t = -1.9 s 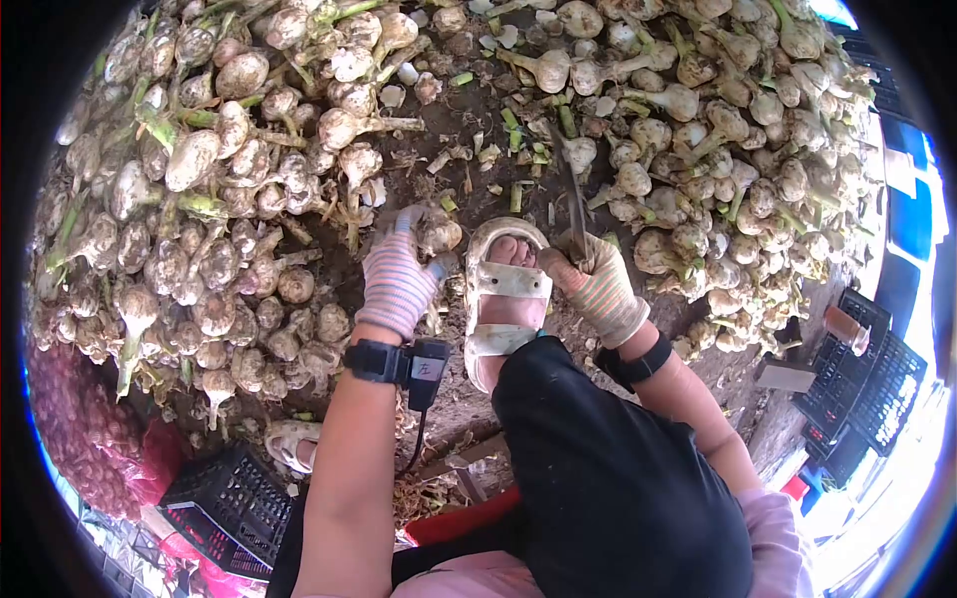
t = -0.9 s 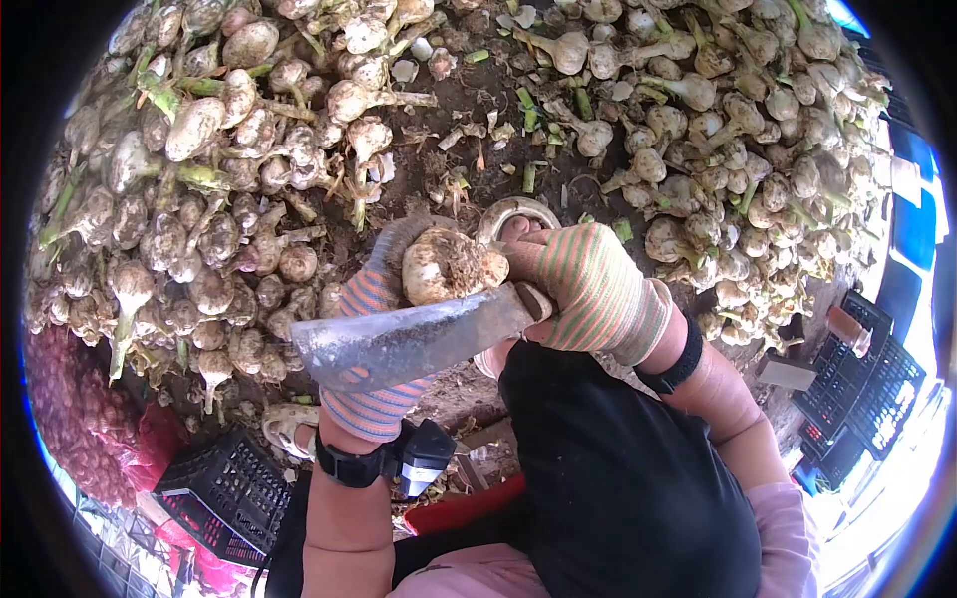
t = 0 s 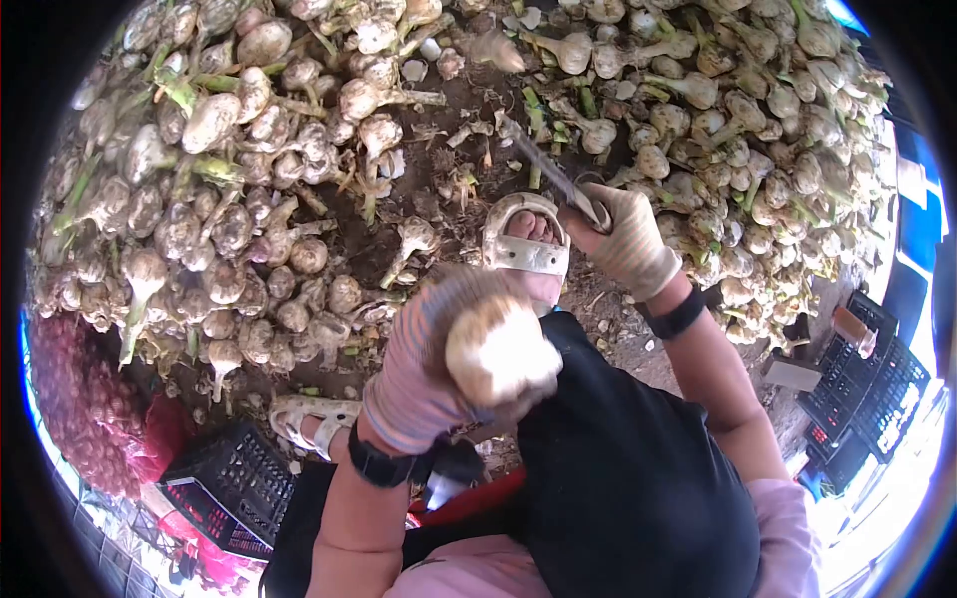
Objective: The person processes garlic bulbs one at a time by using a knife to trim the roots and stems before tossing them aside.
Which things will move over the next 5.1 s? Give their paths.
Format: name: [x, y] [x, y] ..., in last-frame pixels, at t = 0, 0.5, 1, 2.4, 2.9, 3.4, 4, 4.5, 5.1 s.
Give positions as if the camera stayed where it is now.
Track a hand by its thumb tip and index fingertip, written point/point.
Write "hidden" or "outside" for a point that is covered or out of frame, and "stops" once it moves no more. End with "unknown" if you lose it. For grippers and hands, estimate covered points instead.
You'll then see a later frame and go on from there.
knife: [550, 172] [551, 191] [586, 163] [524, 189] [570, 184] [621, 198] [443, 284] [480, 348] [549, 194]
garlic bulb: [498, 353] [421, 287] [830, 212] hidden hidden hidden hidden hidden hidden
garlic bulb: [380, 133] [380, 133] [380, 133] [495, 359] [415, 281] [877, 240] hidden hidden hidden
garlic bulb: [416, 235] [416, 235] [416, 235] [416, 235] [416, 235] [416, 235] [418, 243] [478, 291] [398, 268]
left hand: [542, 407]/[512, 295] [367, 219]/[381, 265] [544, 141]/[517, 86] [521, 380]/[518, 286] [350, 224]/[393, 236] [570, 243]/[524, 148] [445, 304]/[424, 252] [501, 311]/[492, 268] [364, 235]/[390, 217]
right hand: [558, 228]/[570, 219] [517, 279]/[531, 273] [551, 237]/[545, 239] [558, 217]/[565, 205] [523, 263]/[523, 253] [567, 229]/[562, 228] [519, 293]/[521, 259] [526, 298]/[515, 266] [517, 283]/[524, 279]

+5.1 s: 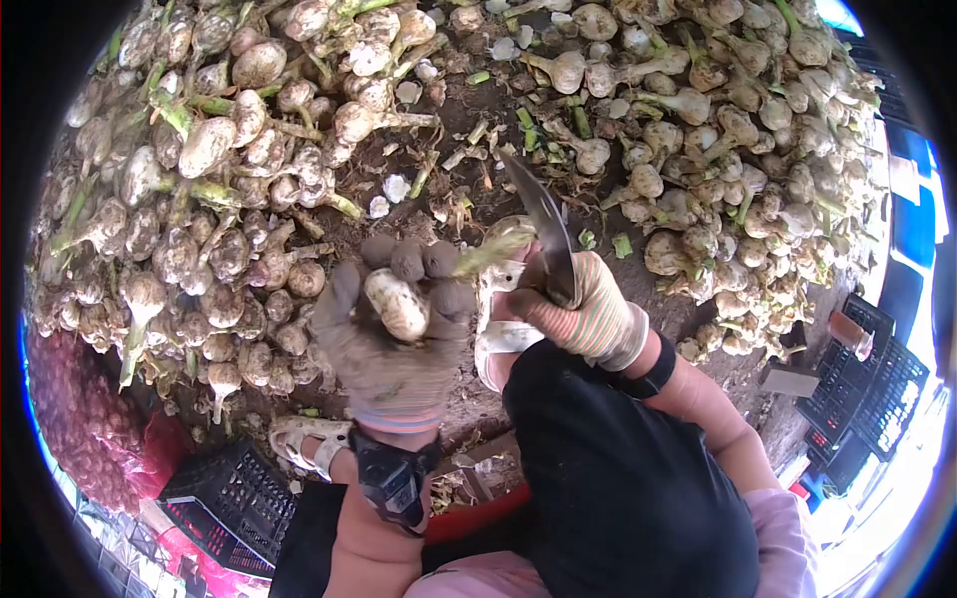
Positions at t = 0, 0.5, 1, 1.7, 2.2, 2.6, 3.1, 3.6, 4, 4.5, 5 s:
knife: [544, 221] [557, 188] [544, 194] [422, 362] [505, 215] [537, 216] [555, 197] [572, 179] [540, 217] [426, 345] [555, 191]
garlic bulb: [398, 303] [825, 315] hidden hidden hidden hidden hidden hidden hidden hidden hidden
garlic bulb: [314, 187] [314, 187] [352, 197] [425, 298] [459, 407] [384, 289] [497, 192] hidden hidden hidden hidden
garlic bulb: [354, 121] [354, 121] [354, 121] [354, 121] [354, 121] [354, 121] [354, 121] [359, 118] [361, 207] [437, 281] [454, 387]
left hand: [363, 271]/[389, 252] [474, 214]/[484, 165] [374, 216]/[364, 192] [430, 365]/[413, 299] [418, 359]/[473, 327] [349, 294]/[384, 225] [359, 179]/[416, 140] [341, 100]/[355, 119] [335, 200]/[380, 196] [419, 364]/[415, 332] [495, 427]/[460, 307]
right hand: [514, 311]/[520, 306] [531, 264]/[520, 252] [518, 263]/[511, 251] [505, 335]/[492, 295] [531, 255]/[536, 239] [523, 297]/[528, 298] [535, 273]/[531, 272] [532, 252]/[534, 260] [530, 263]/[531, 250] [508, 316]/[497, 283] [552, 241]/[561, 230]

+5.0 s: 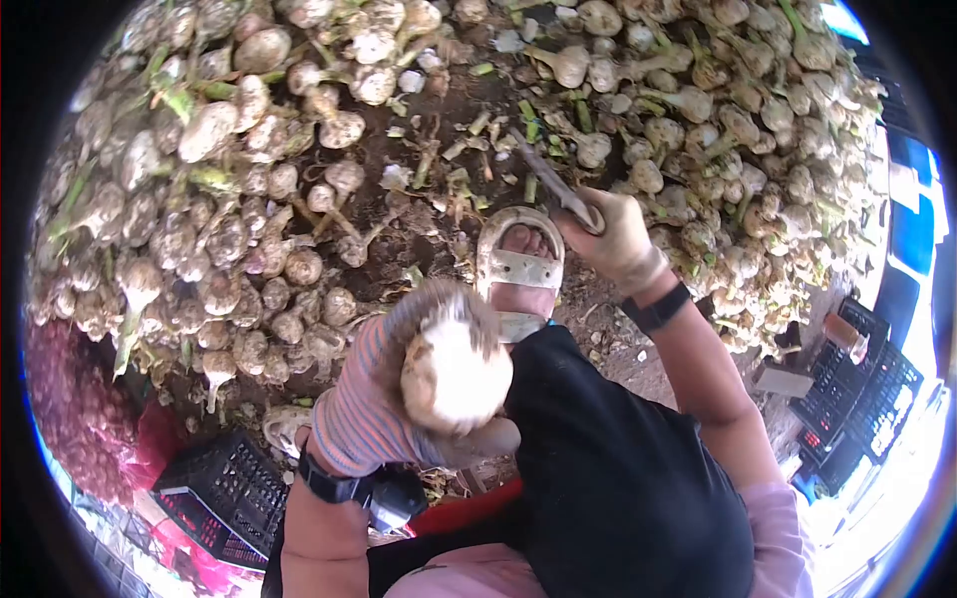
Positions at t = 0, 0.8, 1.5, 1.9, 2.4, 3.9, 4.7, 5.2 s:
knife: [556, 182] [581, 135] [469, 236] [552, 253] [441, 234] [582, 214] [482, 224] [420, 315]
garlic bulb: [455, 374] [486, 166] hidden hidden hidden hidden hidden hidden
garlic bulb: [351, 250] [351, 250] [377, 261] [364, 287] [393, 259] [751, 226] hidden hidden
garlic bulb: [344, 176] [344, 176] [344, 176] [344, 176] [344, 176] [344, 176] [372, 227] [426, 270]
left hand: [496, 415]/[462, 293] [422, 182]/[417, 149] [403, 261]/[394, 238] [398, 280]/[389, 250] [421, 280]/[395, 216] [513, 255]/[472, 158] [391, 251]/[383, 213] [436, 343]/[422, 300]
right hand: [553, 232]/[562, 222] [531, 244]/[525, 243] [509, 285]/[509, 263] [527, 281]/[518, 264] [495, 289]/[500, 262] [552, 243]/[550, 236] [516, 269]/[516, 247] [507, 314]/[496, 275]

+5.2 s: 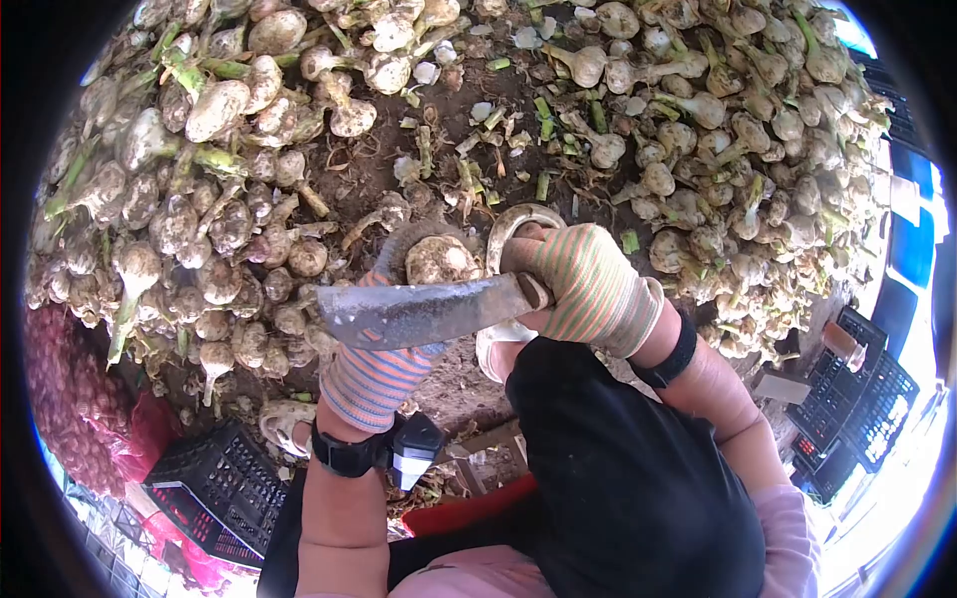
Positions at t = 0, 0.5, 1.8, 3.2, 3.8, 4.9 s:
knife: [434, 309] [572, 210] [565, 194] [597, 223] [567, 248] [549, 206]
garlic bulb: [441, 263] [455, 300] hidden hidden hidden hidden
garlic bulb: [392, 211] [392, 211] [392, 214] [457, 312] [402, 268] hidden
garlic bulb: [353, 118] [353, 118] [353, 118] [353, 118] [353, 118] [414, 155]
left hand: [450, 339]/[437, 294] [508, 379]/[468, 261] [402, 239]/[364, 195] [509, 403]/[469, 258] [394, 293]/[435, 202] [410, 148]/[406, 144]
right hand: [523, 311]/[515, 271] [576, 255]/[580, 249] [548, 265]/[540, 259] [572, 255]/[578, 248] [533, 296]/[547, 286] [555, 257]/[555, 242]

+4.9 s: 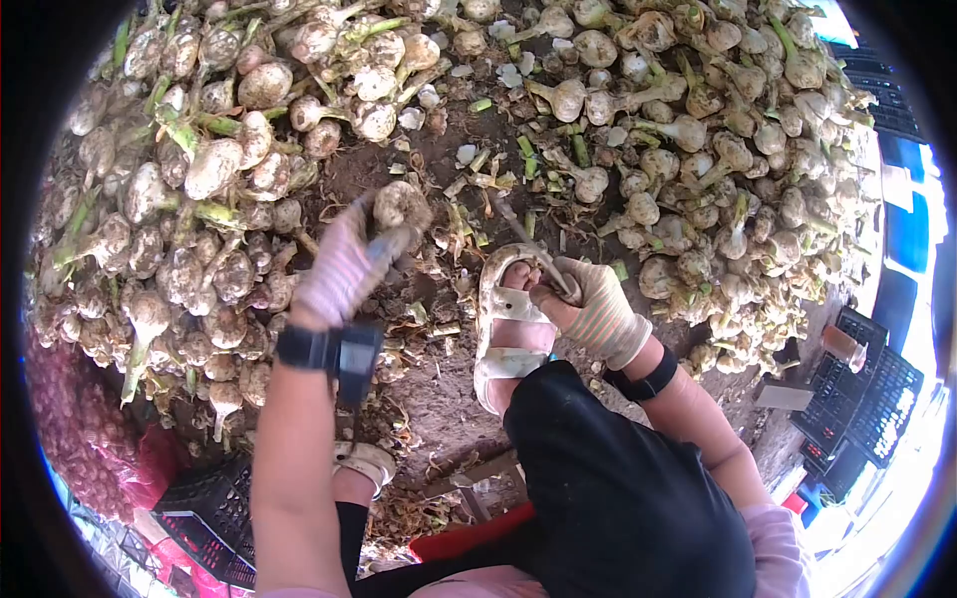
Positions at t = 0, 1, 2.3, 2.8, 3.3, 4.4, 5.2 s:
knife: [532, 248] [433, 360] [545, 244] [457, 343] hidden hidden [380, 21]
garlic bulb: [401, 208] [447, 304] [394, 359] [485, 403] [775, 332] hidden hidden
left hand: [395, 203]/[394, 194] [424, 380]/[428, 339] [357, 393]/[411, 311] [472, 436]/[503, 380] [669, 285]/[684, 144] [129, 272]/[79, 229] [113, 271]/[85, 236]
right hand: [540, 298]/[540, 282] [508, 361]/[503, 323] [538, 302]/[540, 296] [523, 348]/[518, 331] [556, 277]/[557, 273] outside [376, 72]/[387, 60]

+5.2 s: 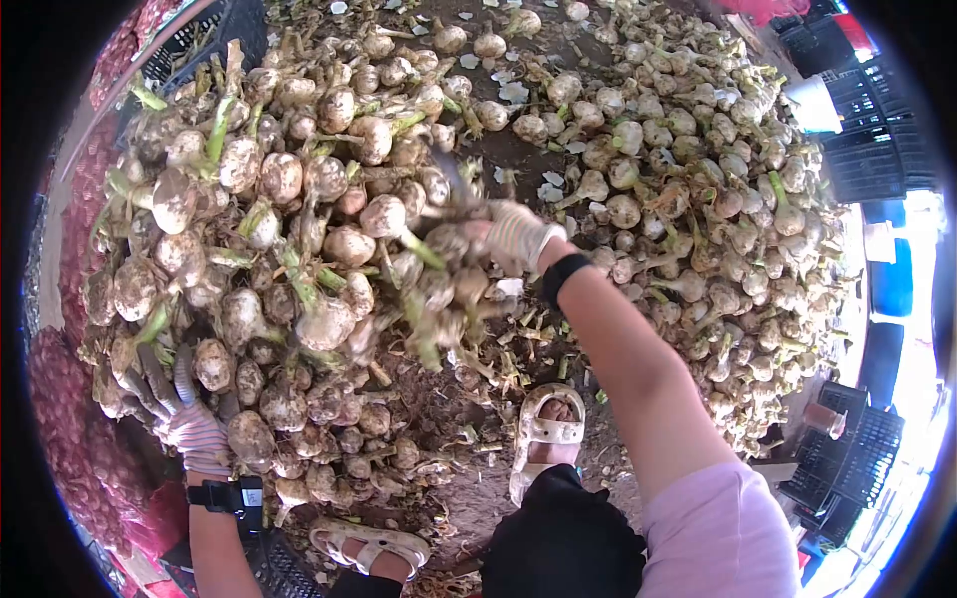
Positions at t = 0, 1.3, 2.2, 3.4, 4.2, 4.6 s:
knife: [456, 179] [471, 98] [458, 124] [548, 312] [631, 268] [600, 252]
left hand: [194, 373]/[171, 340] [214, 377]/[176, 353] [189, 373]/[178, 349] [236, 448]/[219, 419] [444, 238]/[433, 214] [433, 274]/[426, 245]
right hand: [455, 236]/[457, 217] [481, 125]/[487, 102] [453, 173]/[470, 172] [557, 394]/[536, 379] [609, 310]/[604, 301] [590, 293]/[588, 282]

